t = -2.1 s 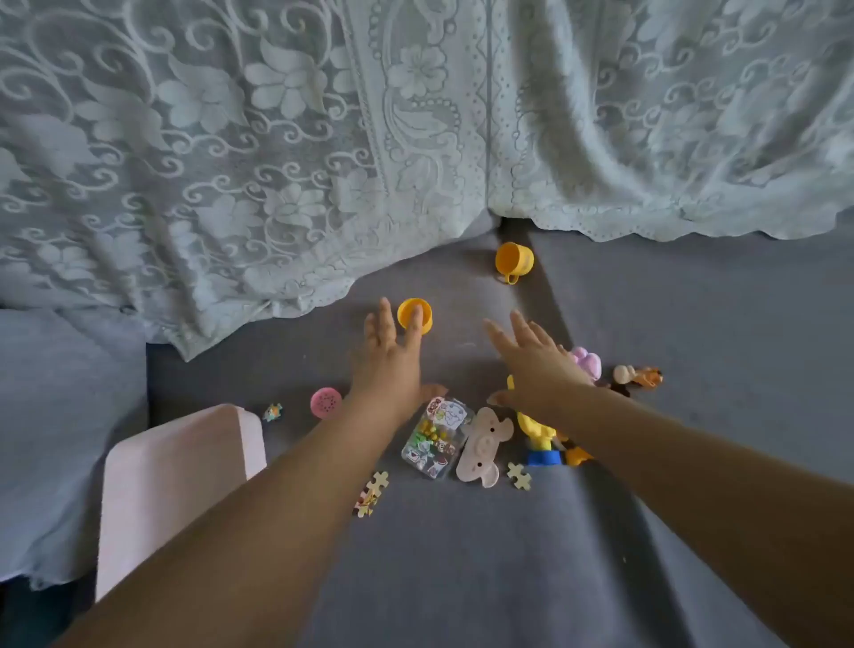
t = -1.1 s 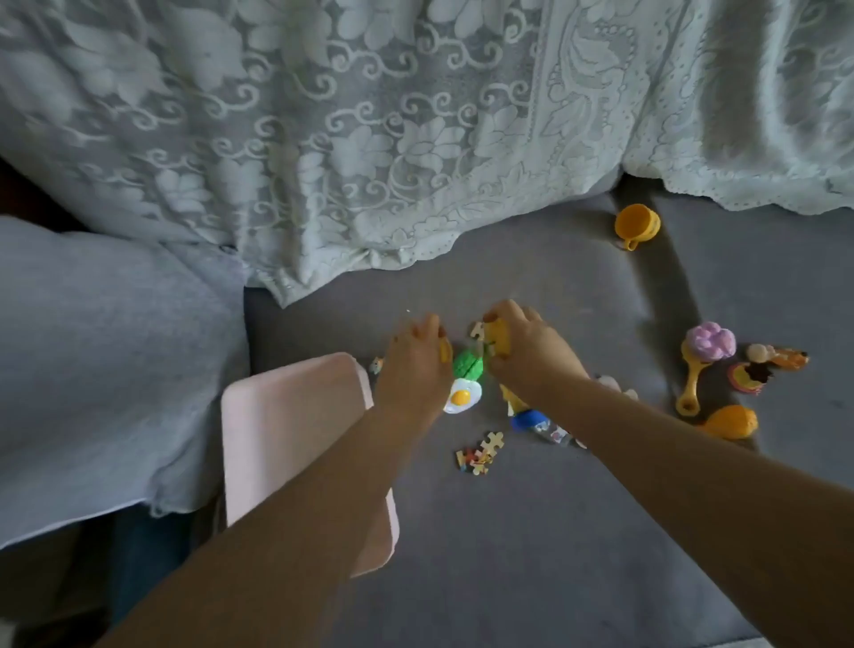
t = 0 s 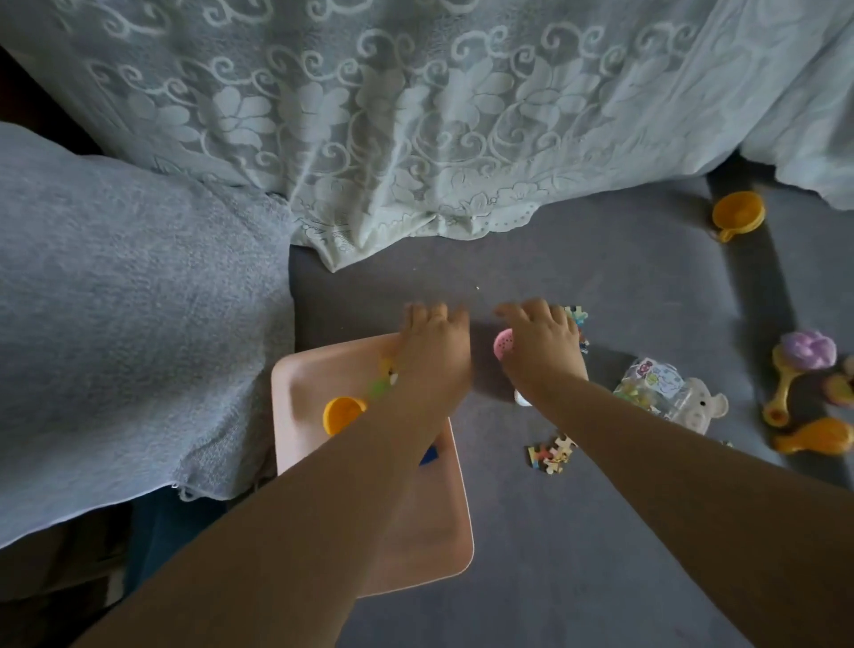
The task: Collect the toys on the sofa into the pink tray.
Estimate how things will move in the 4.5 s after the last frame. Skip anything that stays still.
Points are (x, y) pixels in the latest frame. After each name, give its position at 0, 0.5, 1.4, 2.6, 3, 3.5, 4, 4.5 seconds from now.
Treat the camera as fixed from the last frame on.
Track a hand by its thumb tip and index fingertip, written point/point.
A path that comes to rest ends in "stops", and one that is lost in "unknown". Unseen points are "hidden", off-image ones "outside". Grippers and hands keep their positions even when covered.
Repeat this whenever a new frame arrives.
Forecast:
pink round toy slice: (504, 345) (505, 338) hidden (349, 371) stops
green toy gourd: (551, 352) (551, 352) (551, 352) (523, 330) (427, 358) (352, 466) stops
toy fried egg: (522, 398) (522, 398) (522, 398) (522, 398) (522, 398) (522, 398) (522, 398) (529, 382)
left hand: (458, 349)/(455, 311) (445, 346)/(453, 321) (409, 378)/(404, 350) (543, 332)/(517, 334) (446, 357)/(413, 354) (414, 400)/(373, 373) (546, 402)/(511, 347) (532, 395)/(498, 351)
right hand: (513, 342)/(500, 305) (503, 346)/(512, 318) (468, 367)/(460, 324) (569, 318)/(552, 313) (538, 306)/(518, 305) (498, 345)/(486, 328) (600, 346)/(589, 316) (561, 330)/(569, 306)

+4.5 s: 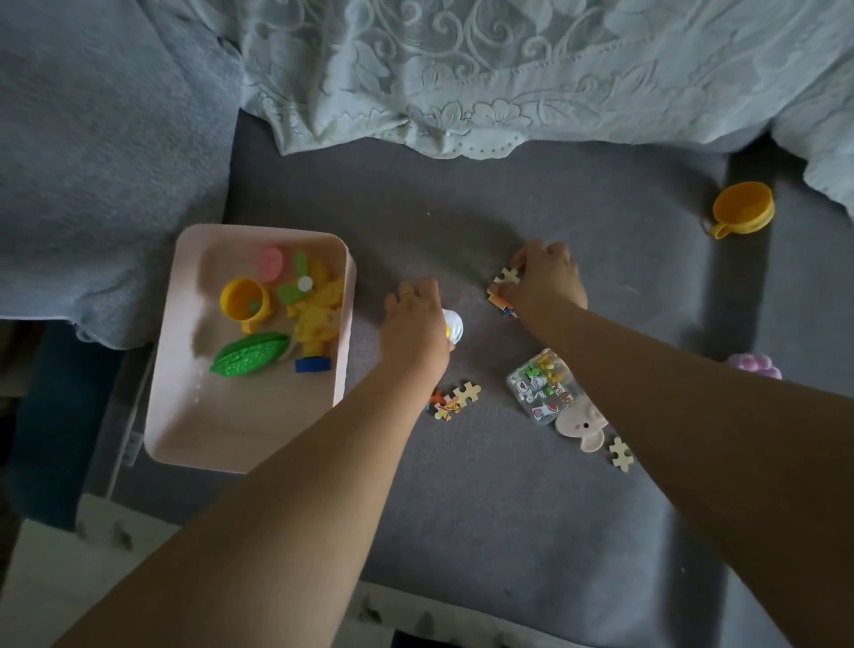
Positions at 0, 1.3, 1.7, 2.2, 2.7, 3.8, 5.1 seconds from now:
toy fried egg: (451, 327) (267, 397) stops
small blue star toy: (516, 291) (516, 291) (516, 291) (534, 286) (450, 275) (333, 273) (333, 273)
orange patterned puzzle piece: (500, 301) (500, 301) (500, 301) (504, 301) (399, 289) hidden hidden
blue and white puzzle piece: (508, 277) (486, 295) (512, 310) (512, 310) hidden (509, 303) (345, 281)
left hand: (448, 341)/(427, 286) (369, 352)/(350, 304) (459, 338)/(445, 287) (492, 303)/(488, 279) (398, 280)/(389, 290) (414, 397)/(419, 365) (268, 357)/(239, 331)
right hand: (498, 283)/(517, 261) (489, 306)/(473, 282) (538, 300)/(527, 270) (522, 291)/(524, 280) (440, 281)/(438, 273) (533, 311)/(525, 283) (351, 288)/(338, 278)

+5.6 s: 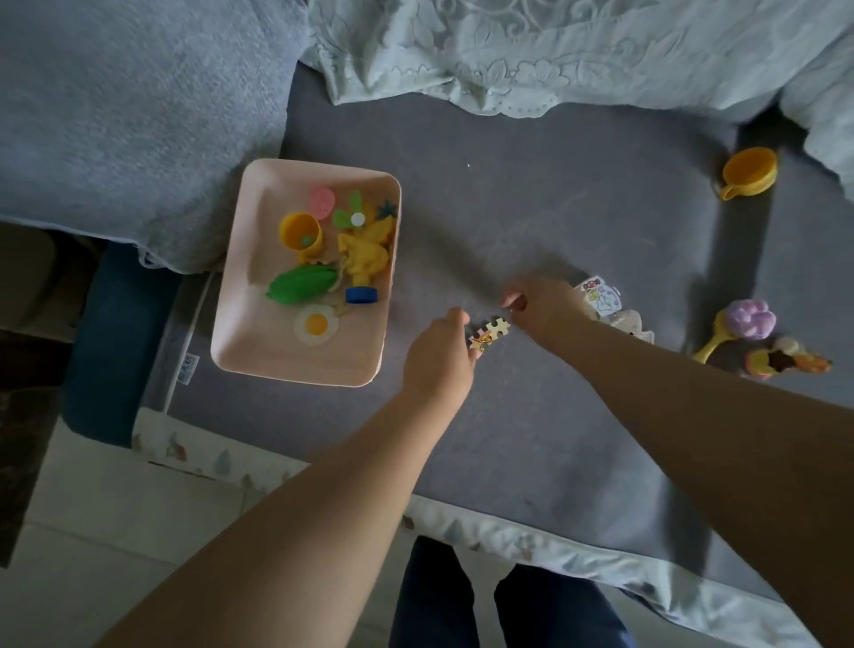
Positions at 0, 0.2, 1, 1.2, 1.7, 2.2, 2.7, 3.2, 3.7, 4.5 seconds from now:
pink tray: (307, 273) (307, 273) (307, 273) (307, 273) (319, 270) (483, 252) (493, 256) stops
yellow toy cup: (749, 171) (749, 171) (749, 171) (749, 171) (749, 171) (749, 171) (749, 171) (746, 187) (693, 233) (539, 254)
clear box of trinkets: (598, 297) (598, 297) (598, 297) (598, 297) (598, 297) (598, 297) (598, 297) (620, 304) (635, 309) (511, 319)
colourful wooden puzzle piece: (480, 339) (482, 336) (358, 276) hidden hidden hidden hidden hidden hidden hidden
plain-backed wooden puzzle piece: (498, 327) (497, 325) (392, 250) (528, 241) (528, 241) (528, 241) (528, 241) (528, 241) (528, 241) hidden
left hand: (475, 341)/(463, 314) (481, 341)/(468, 321) (349, 276)/(340, 275) (341, 285)/(319, 266) (403, 321)/(385, 325) (556, 318)/(543, 317) (653, 247)/(652, 201) (626, 278)/(628, 234) (607, 326)/(594, 275) (509, 283)/(494, 264)
right hand: (524, 306)/(503, 302) (512, 326)/(496, 310) (406, 240)/(403, 236) (401, 249)/(404, 237) (406, 264)/(404, 282) (572, 267)/(573, 282) (724, 224)/(716, 194) (744, 238)/(736, 219) (704, 284)/(684, 259) (583, 265)/(560, 273)

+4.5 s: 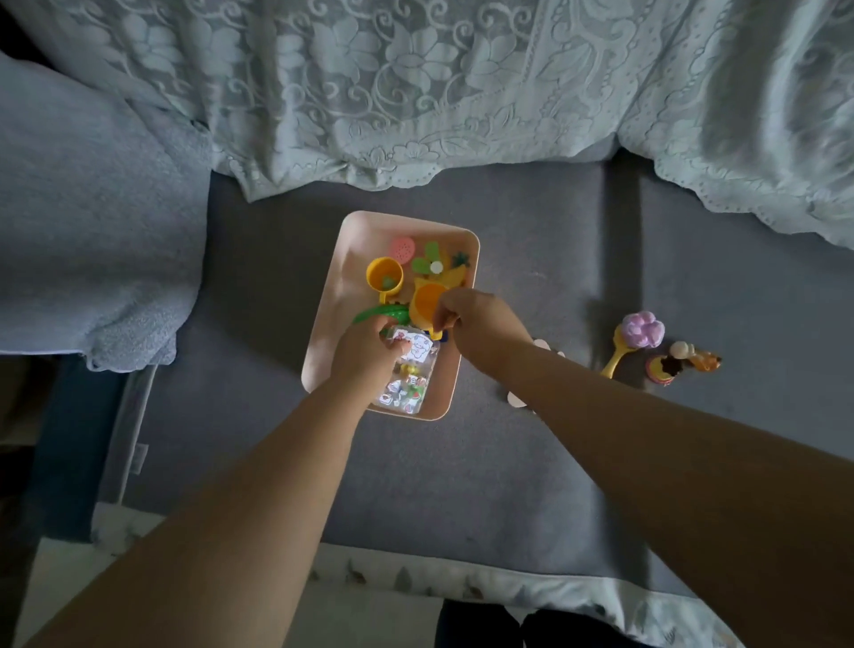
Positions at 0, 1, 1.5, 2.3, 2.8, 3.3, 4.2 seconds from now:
yellow toy cup: (430, 306) (409, 290) stops
pale pink pig-face toy: (527, 374) (527, 374) (546, 359) (501, 324) (381, 242) (361, 248) (361, 248)
purple toy ice cream scoop: (642, 330) (642, 330) (627, 326) (548, 308) (446, 252) stops
orange animal figurine: (697, 357) (697, 357) (697, 357) (697, 357) (697, 357) (697, 357) (672, 354)
left hand: (406, 337)/(395, 320) (491, 298)/(487, 280) (559, 371)/(533, 334) (506, 340)/(489, 292) (371, 262)/(370, 216) (484, 286)/(469, 240) (619, 365)/(598, 356)
right hand: (458, 313)/(440, 323) (544, 323)/(517, 311) (649, 335)/(631, 308) (553, 325)/(560, 283) (452, 265)/(454, 225) (540, 303)/(531, 263) (705, 354)/(684, 332)

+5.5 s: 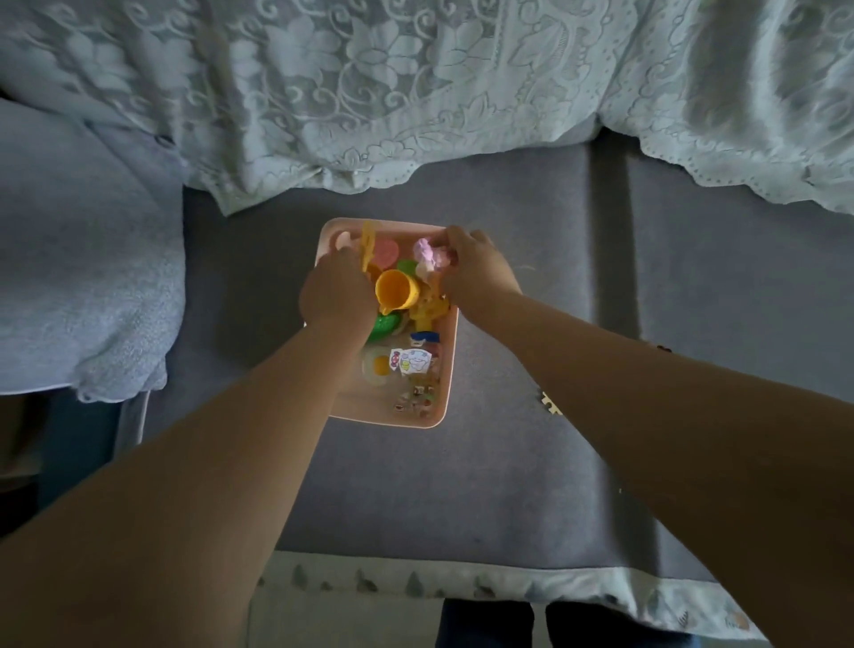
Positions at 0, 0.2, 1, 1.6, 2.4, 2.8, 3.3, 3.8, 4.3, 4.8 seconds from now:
yellow toy spoon: (367, 247) (352, 275) stops
orange animal figurine: (444, 258) (437, 298) stops
toy cupcake with chocolate top: (660, 353) (660, 353) (648, 355) (640, 356) (537, 290) (540, 302) (489, 265) (466, 272) (444, 278) (444, 278)
orange toy drumstick: (605, 394) (605, 394) (605, 394) (608, 384) (504, 304) (519, 295) (431, 245) (364, 246) stops
single puzzle piece with blue face: (550, 402) (550, 402) (550, 402) (550, 402) (550, 402) (550, 402) (550, 402) (550, 402) (557, 410) (525, 378)
left hand: (355, 266)/(347, 245) (361, 277)/(344, 241) (588, 384)/(576, 349) (613, 394)/(597, 375) (497, 332)/(488, 309) (501, 311)/(507, 286) (431, 245)/(413, 242) (445, 290)/(433, 260) (555, 408)/(553, 380) (531, 381)/(517, 369)
right hand: (444, 261)/(435, 238) (457, 282)/(444, 247) (646, 340)/(620, 314) (665, 359)/(638, 350) (551, 297)/(530, 288) (551, 305)/(537, 296) (500, 265)/(480, 254) (514, 303)/(495, 275) (583, 354)/(563, 331) (564, 358)/(543, 337)

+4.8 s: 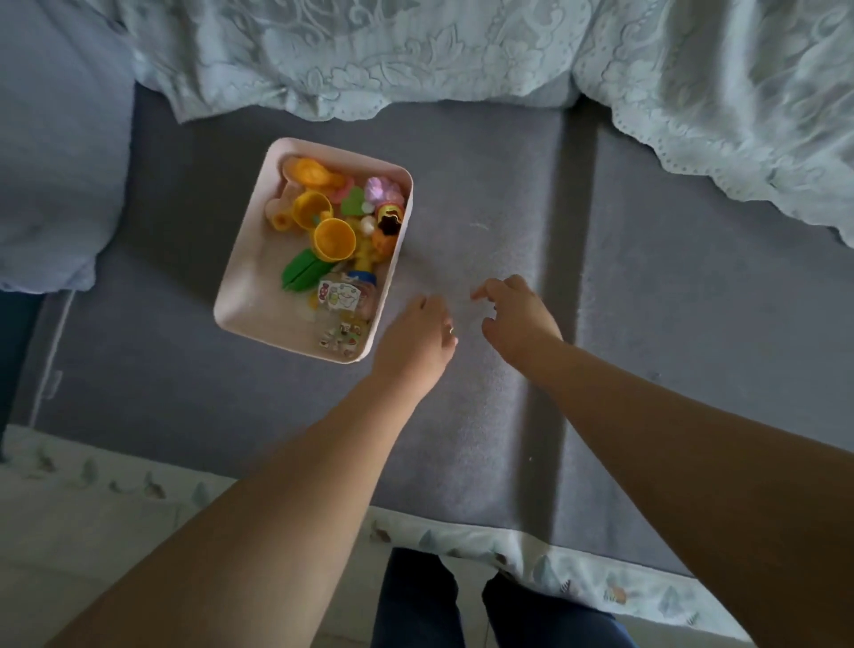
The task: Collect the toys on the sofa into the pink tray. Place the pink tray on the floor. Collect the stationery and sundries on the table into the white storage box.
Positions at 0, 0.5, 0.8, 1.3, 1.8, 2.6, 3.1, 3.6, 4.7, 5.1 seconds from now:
pink tray: (315, 250) (314, 248) (324, 248) (208, 352) (156, 605) outside outside outside outside outside
single puzzle piece with blue face: (450, 329) (346, 644) outside outside outside outside outside outside hidden hidden
left hand: (454, 332)/(442, 318) (313, 305)/(282, 278) (251, 303)/(234, 262) (152, 403)/(98, 381) outside outside outside outside outside outside
right hand: (493, 315)/(476, 292) (377, 289)/(387, 272) (365, 299)/(377, 291) (261, 350)/(264, 334) (205, 565)/(198, 545) outside outside outside outside outside

